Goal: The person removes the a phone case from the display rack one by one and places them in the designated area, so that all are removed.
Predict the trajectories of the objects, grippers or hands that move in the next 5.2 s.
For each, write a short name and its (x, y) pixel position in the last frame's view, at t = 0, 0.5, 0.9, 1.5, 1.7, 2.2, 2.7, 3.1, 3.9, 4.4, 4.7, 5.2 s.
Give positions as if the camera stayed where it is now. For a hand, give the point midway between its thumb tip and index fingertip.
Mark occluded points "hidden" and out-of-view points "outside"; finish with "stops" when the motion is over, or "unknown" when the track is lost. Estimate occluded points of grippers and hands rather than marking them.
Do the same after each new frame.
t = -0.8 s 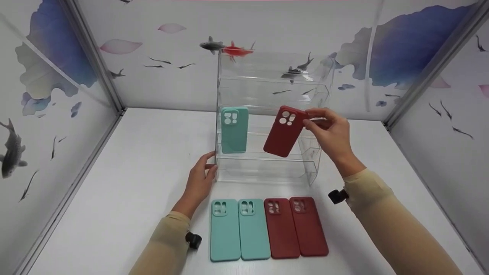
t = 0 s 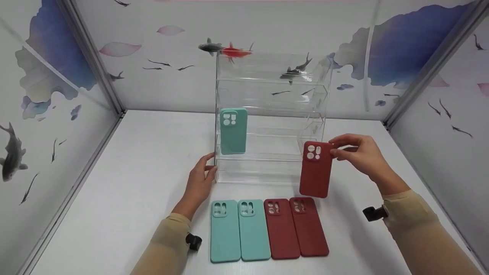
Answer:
dark red phone case: (316, 170) (333, 190) (333, 203) (338, 218) (338, 220) (336, 219) (331, 224) stops
right hand: (332, 148) (345, 167) (344, 181) (339, 195) (338, 197) (338, 198) (322, 188) (290, 166) (262, 126) (249, 114) (248, 116) (255, 117)

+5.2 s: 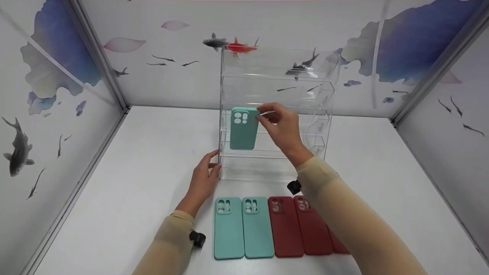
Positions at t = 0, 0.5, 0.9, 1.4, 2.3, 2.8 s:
mint green phone case: (244, 128) (264, 127) (284, 138) (315, 157) (367, 204) (369, 217)
right hand: (260, 114) (285, 113) (307, 123) (335, 137) (379, 177) (377, 190)

